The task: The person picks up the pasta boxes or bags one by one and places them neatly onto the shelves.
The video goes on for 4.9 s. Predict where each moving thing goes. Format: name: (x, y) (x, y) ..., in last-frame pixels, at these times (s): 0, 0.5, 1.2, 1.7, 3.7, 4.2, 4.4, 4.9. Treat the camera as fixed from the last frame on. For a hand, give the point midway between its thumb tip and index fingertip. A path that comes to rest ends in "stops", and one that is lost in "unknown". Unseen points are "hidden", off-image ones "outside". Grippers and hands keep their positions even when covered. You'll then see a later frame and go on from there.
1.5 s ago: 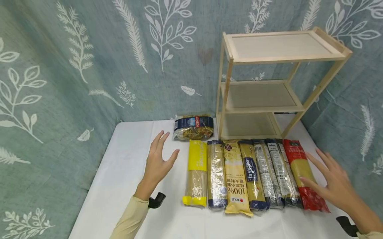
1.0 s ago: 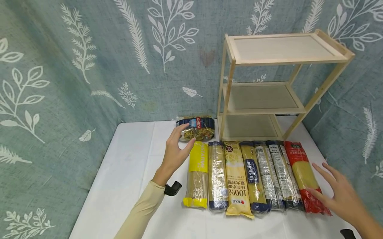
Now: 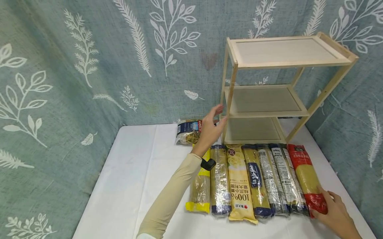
red spaghetti bag: (308, 178) (307, 177) (307, 176) (311, 175) hidden hidden (339, 39) (322, 45)
right hand: (307, 197) (304, 194) (303, 193) (313, 188) unknown

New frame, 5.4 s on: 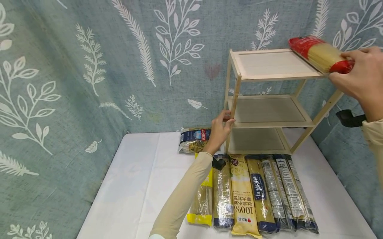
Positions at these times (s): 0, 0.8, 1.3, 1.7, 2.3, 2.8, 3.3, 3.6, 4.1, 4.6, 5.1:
right hand: (337, 64) (339, 72) (335, 95) (328, 120) (305, 154) (295, 171) (290, 186) (287, 201) (285, 202) (288, 201) (287, 200)

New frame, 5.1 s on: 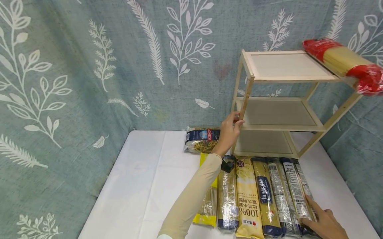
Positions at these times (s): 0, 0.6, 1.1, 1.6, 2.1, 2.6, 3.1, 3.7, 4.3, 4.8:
navy-ended spaghetti bag with white label: (299, 193) (302, 193) (308, 192) (315, 187) (323, 177) (333, 143) (345, 106) (322, 56) (302, 59) (304, 60)
right hand: (294, 205) (298, 206) (310, 202) (323, 199) (335, 192) unknown

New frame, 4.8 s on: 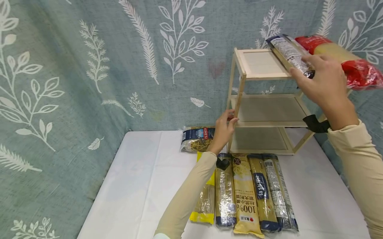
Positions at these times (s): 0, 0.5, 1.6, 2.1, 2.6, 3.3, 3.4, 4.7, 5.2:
navy-ended spaghetti bag with fine print: (279, 191) (279, 191) (279, 191) (279, 191) (278, 189) (278, 191) (279, 191) (300, 164) hidden
right hand: (291, 63) (294, 76) (286, 155) (276, 183) (271, 202) (274, 208) (275, 208) (312, 188) unknown

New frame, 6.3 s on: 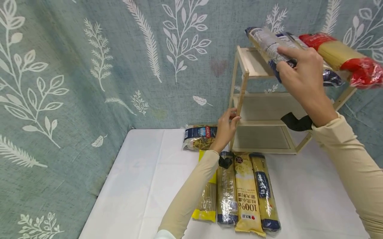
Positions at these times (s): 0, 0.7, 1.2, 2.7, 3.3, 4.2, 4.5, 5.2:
navy-ended spaghetti bag with fine print: (272, 50) (264, 55) (268, 58) stops
spaghetti bag with blue la Sicilia logo: (264, 191) (264, 191) (264, 191) (264, 191) (264, 191) (264, 189) (264, 189) (274, 186)
right hand: (273, 55) (261, 62) (264, 75) (264, 154) (265, 172) (256, 199) (259, 196) (273, 195)

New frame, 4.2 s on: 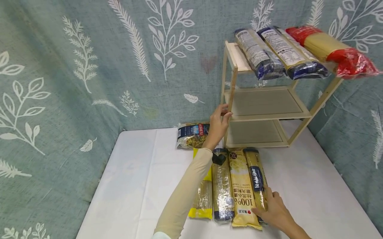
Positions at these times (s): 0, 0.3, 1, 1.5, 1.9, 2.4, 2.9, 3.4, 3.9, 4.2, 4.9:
spaghetti bag with blue la Sicilia logo: (257, 184) (258, 184) (268, 181) (280, 168) (290, 155) (297, 137) (296, 111) (290, 99) (286, 100) stops
right hand: (250, 194) (253, 191) (267, 190) (283, 181) (294, 169) (302, 151) (300, 123) (292, 107) (286, 109) (285, 111) (289, 122)

